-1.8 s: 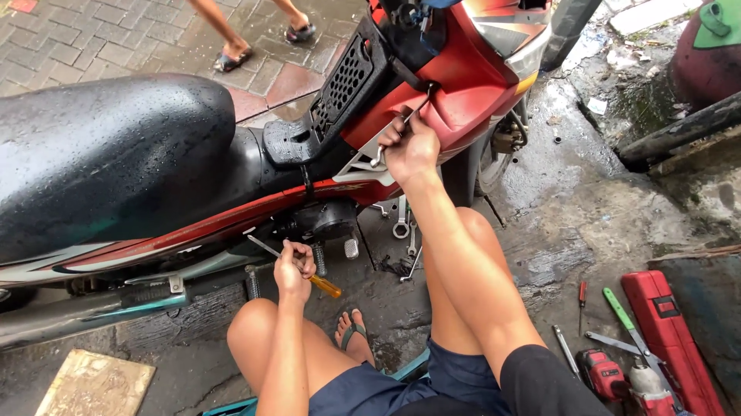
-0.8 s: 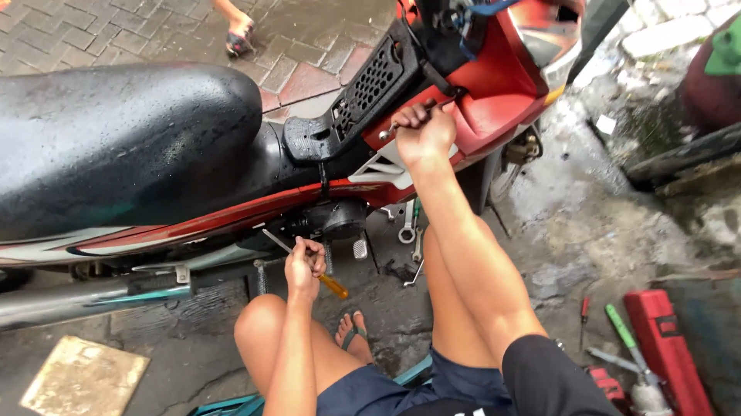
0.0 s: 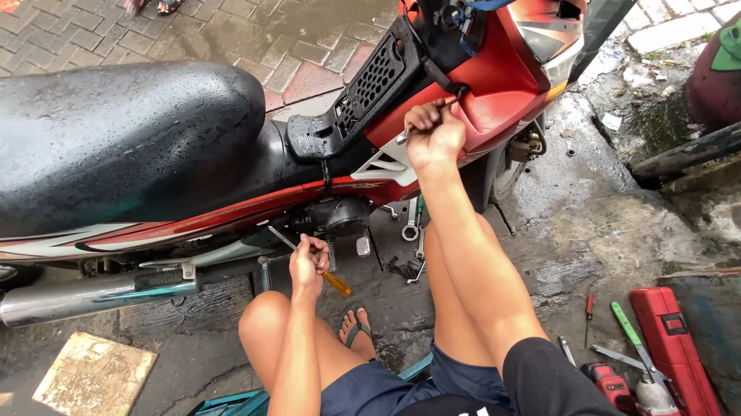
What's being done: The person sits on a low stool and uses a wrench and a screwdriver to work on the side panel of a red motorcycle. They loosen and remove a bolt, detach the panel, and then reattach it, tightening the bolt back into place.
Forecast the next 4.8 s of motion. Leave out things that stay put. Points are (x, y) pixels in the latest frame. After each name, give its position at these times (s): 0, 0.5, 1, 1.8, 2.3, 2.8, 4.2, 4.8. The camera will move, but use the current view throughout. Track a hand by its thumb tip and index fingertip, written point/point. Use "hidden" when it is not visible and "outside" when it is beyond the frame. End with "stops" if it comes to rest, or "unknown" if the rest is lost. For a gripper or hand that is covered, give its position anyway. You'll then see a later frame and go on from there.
silver offset ring wrench: (431, 113) (426, 106) (422, 107) (439, 99) (430, 123) (418, 113) (408, 141) (464, 148)
right hand: (451, 102)/(442, 103) (445, 97)/(439, 96) (443, 100)/(435, 97) (454, 94)/(458, 89) (446, 111)/(434, 115) (439, 102)/(427, 105) (429, 125)/(415, 130) (481, 135)/(461, 136)

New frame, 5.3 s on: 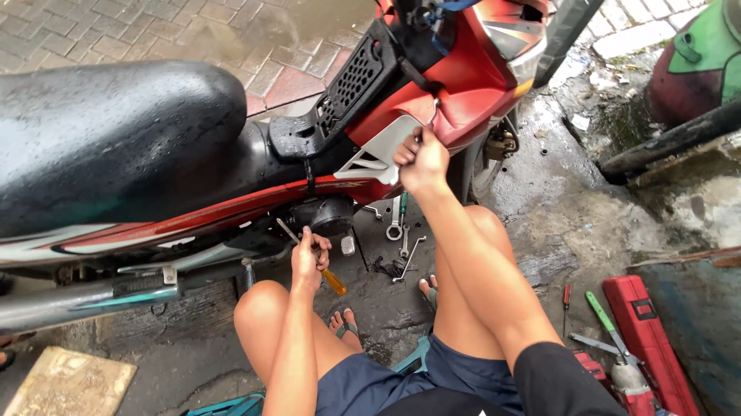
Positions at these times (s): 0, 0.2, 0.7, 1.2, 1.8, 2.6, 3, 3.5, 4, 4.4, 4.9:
silver offset ring wrench: (419, 136) (412, 125) (398, 111) (398, 110) (406, 112) (398, 111) (400, 111) (404, 110) (398, 111) stops
yellow-handled screwdriver: (311, 257) (306, 259) (301, 262) (296, 259) (292, 241) (314, 241) (312, 243) (308, 246) (318, 242) (323, 244) (321, 250)
left hand: (305, 227)/(325, 247) (298, 229)/(318, 249) (293, 233)/(313, 251) (285, 232)/(306, 249) (287, 215)/(308, 233) (311, 213)/(331, 231) (309, 214)/(330, 234) (305, 219)/(327, 238) (317, 214)/(337, 234) (322, 216)/(343, 237) (320, 220)/(340, 240)
right hand: (428, 128)/(417, 133) (427, 110)/(412, 116) (421, 101)/(407, 101) (422, 103)/(407, 100) (426, 101)/(416, 101) (422, 98)/(411, 101) (422, 102)/(412, 100) (429, 98)/(416, 99) (427, 99)/(410, 99) (425, 96)/(416, 95) (424, 101)/(409, 97)

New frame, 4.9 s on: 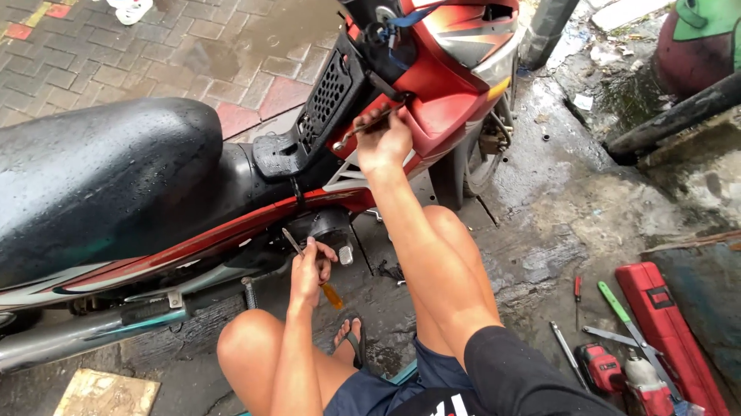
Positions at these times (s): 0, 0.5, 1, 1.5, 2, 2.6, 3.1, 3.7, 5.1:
silver offset ring wrench: (373, 121) (373, 118) (375, 126) (378, 128) (375, 125) (370, 119) (344, 153) (425, 136) (536, 129)
yellow-handled screwdriver: (313, 268) (331, 147) (334, 167) (341, 180) (332, 172) (325, 160) (336, 219) (318, 263) (322, 263)
left hand: (309, 238)/(331, 256) (346, 132)/(327, 122) (338, 152)/(344, 145) (352, 163)/(352, 155) (341, 153)/(343, 147) (331, 144)/(337, 130) (347, 200)/(348, 194) (325, 231)/(333, 249) (312, 229)/(319, 241)
right hand: (401, 108)/(385, 106) (376, 113)/(366, 110) (376, 120)/(369, 121) (385, 119)/(367, 121) (383, 112)/(363, 114) (380, 105)/(367, 107) (339, 168)/(329, 180) (421, 160)/(410, 139) (537, 138)/(528, 125)

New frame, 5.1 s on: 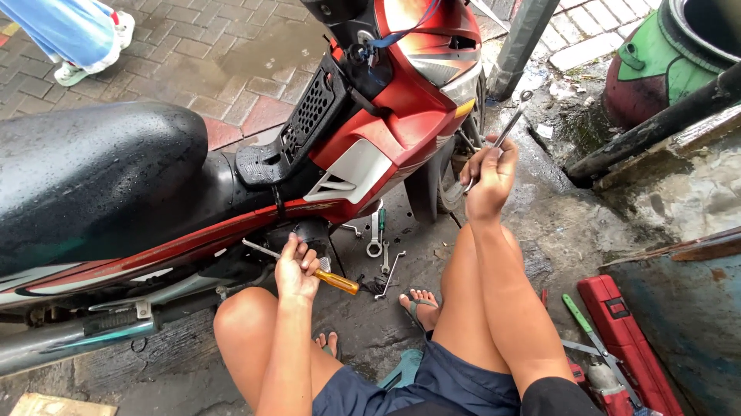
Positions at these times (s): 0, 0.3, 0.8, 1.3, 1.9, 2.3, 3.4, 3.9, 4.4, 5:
silver offset ring wrench: (498, 141) (502, 135) (532, 24) (517, 42) (498, 63) (483, 81) (379, 148) (355, 182) (322, 225) (321, 232)
yellow-handled screwdriver: (301, 266) (301, 268) (350, 175) (384, 65) (389, 67) (351, 156) (282, 235) (266, 245) (241, 254) (244, 266)
left hand: (292, 233)/(299, 244) (293, 235)/(301, 248) (358, 130)/(371, 127) (398, 45)/(392, 18) (396, 47)/(398, 24) (370, 125)/(361, 103) (309, 203)/(307, 191) (284, 204)/(276, 189) (258, 211)/(254, 202) (268, 224)/(262, 215)
right hand: (499, 149)/(491, 138) (504, 144)/(491, 140) (528, 13)/outside outside (525, 17)/outside (498, 62)/(482, 59) (383, 148)/(376, 139) (370, 182)/(364, 176) (360, 223)/(349, 213) (348, 236)/(334, 243)

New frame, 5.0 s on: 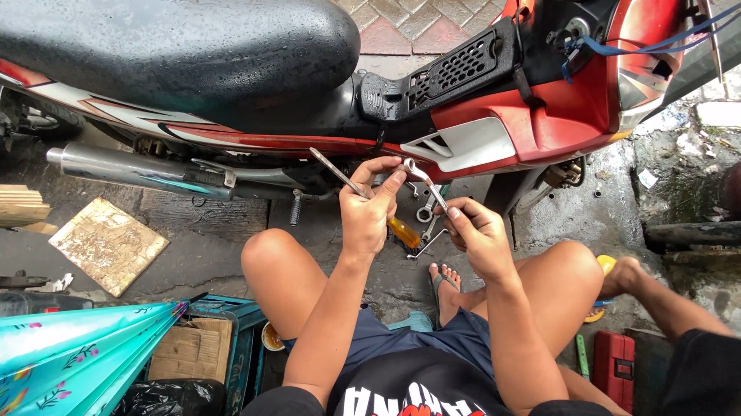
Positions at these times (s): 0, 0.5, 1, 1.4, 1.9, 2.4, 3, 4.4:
silver offset ring wrench: (438, 198) (422, 205) (417, 208) (410, 207) (402, 204) (382, 218) (368, 245) (368, 244)
yellow-handled screwdriver: (366, 198) (375, 204) (374, 203) (370, 202) (379, 212) (359, 229) (349, 258) (376, 254)
left hand: (402, 172)/(398, 161) (409, 181)/(411, 174) (404, 177)/(404, 179) (397, 174)/(390, 178) (385, 178)/(406, 182) (363, 200)/(376, 199) (345, 229)/(360, 231) (371, 237)/(374, 237)
right hand: (454, 210)/(438, 210) (437, 215)/(423, 222) (426, 222)/(411, 227) (427, 224)/(411, 225) (421, 233)/(414, 229) (392, 271)/(384, 254) (377, 292)/(371, 280) (384, 274)/(383, 268)

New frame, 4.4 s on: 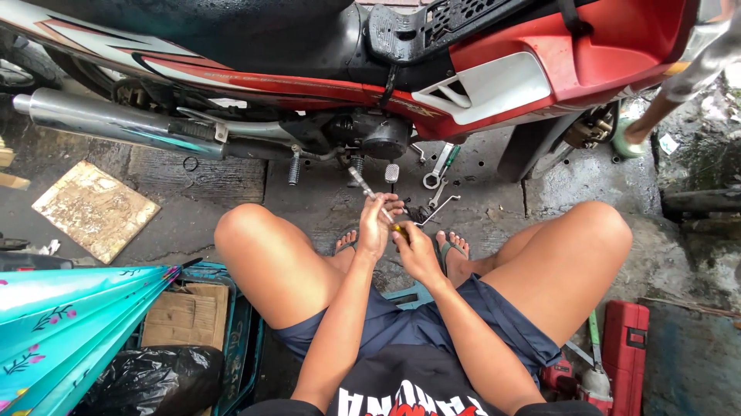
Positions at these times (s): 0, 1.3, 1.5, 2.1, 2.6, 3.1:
silver offset ring wrench: (377, 205) (362, 127) (381, 136) (414, 144) stops
yellow-handled screwdriver: (386, 215) (448, 136) (442, 136) (442, 138) (441, 137) (432, 139)
left hand: (380, 196)/(383, 197) (359, 84)/(373, 106) (399, 104)/(399, 109) (447, 133)/(446, 127) (446, 133)/(443, 126) (443, 132)/(441, 133)
right hand: (395, 237)/(393, 230) (443, 148)/(441, 150) (441, 154)/(437, 152) (441, 155)/(439, 153) (438, 153)/(437, 152) (424, 157)/(426, 156)

